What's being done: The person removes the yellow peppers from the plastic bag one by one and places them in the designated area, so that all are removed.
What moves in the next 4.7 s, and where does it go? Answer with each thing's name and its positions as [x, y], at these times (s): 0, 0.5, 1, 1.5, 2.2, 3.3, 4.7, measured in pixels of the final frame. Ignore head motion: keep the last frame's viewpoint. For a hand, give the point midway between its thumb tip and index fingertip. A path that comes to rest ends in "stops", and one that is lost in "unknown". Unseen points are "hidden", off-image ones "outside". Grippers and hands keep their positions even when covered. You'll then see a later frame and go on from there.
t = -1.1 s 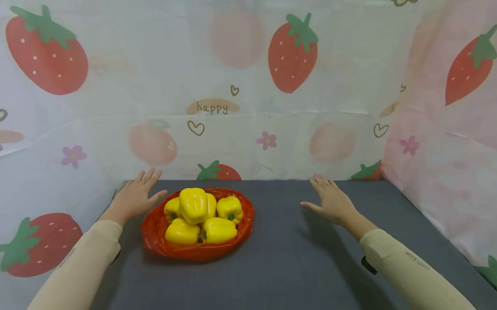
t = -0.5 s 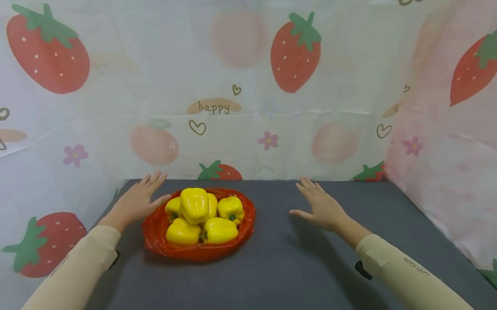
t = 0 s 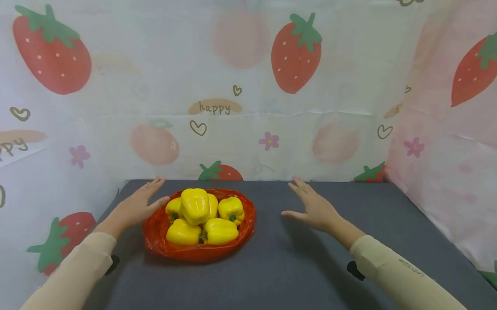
right hand: [281, 196] [273, 197] [263, 198] [254, 197] [241, 194] unknown

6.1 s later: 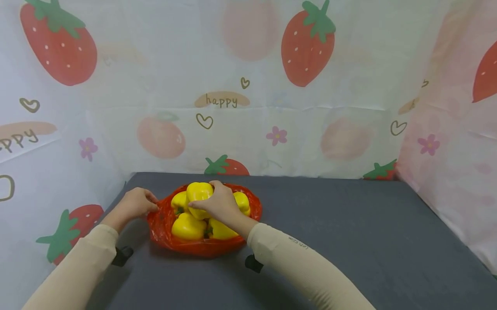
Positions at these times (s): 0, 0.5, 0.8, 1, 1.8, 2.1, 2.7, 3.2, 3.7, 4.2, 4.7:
yellow bell pepper: [200, 199] [205, 195] [217, 193] [225, 192] [256, 194] [265, 197] [277, 199] [289, 200] [297, 200] [299, 201] [302, 205]
right hand: [201, 189] [206, 184] [217, 183] [225, 183] [254, 184] [263, 187] [274, 189] [286, 190] [293, 190] [296, 192] [296, 196]

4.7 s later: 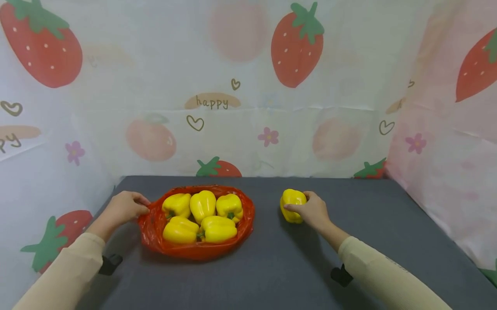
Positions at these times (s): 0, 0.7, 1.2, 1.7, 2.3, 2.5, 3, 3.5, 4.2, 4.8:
right hand: [288, 196] [287, 198] [287, 198] [287, 198] [276, 187] [267, 186] [248, 189] [237, 192] [228, 196] [225, 199]

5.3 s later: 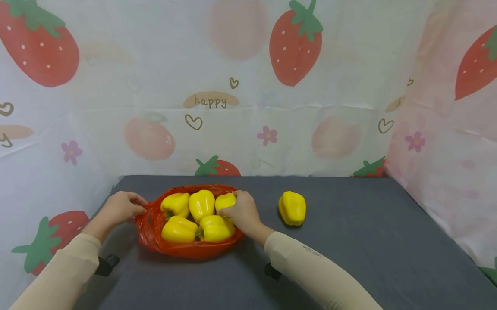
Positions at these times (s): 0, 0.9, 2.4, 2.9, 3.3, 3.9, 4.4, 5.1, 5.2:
yellow bell pepper: [228, 206] [227, 203] [247, 191] [259, 188] [272, 187] [287, 186] [297, 184] [316, 186] [318, 187]
right hand: [225, 199] [225, 194] [244, 182] [257, 180] [270, 178] [284, 177] [295, 176] [312, 178] [314, 179]

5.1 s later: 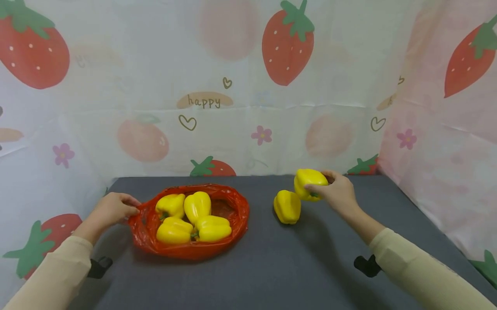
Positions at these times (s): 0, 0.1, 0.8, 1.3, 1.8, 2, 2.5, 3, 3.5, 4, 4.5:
yellow bell pepper: [310, 184] [312, 185] [324, 194] [326, 199] [327, 203] [326, 203] stops
right hand: [306, 177] [308, 178] [320, 185] [321, 190] [322, 194] [321, 194] [320, 197] [319, 197] [318, 193] [301, 178] [272, 179]

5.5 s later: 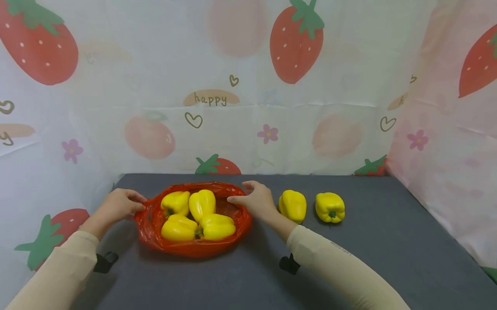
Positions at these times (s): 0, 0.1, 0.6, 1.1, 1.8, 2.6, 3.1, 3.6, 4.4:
yellow bell pepper: [202, 204] [202, 204] [202, 204] [202, 204] [202, 204] [202, 204] [201, 204] [202, 202] [209, 189]
right hand: [233, 188] [229, 188] [212, 191] [205, 194] [203, 195] [201, 199] [202, 199] [203, 194] [210, 180]

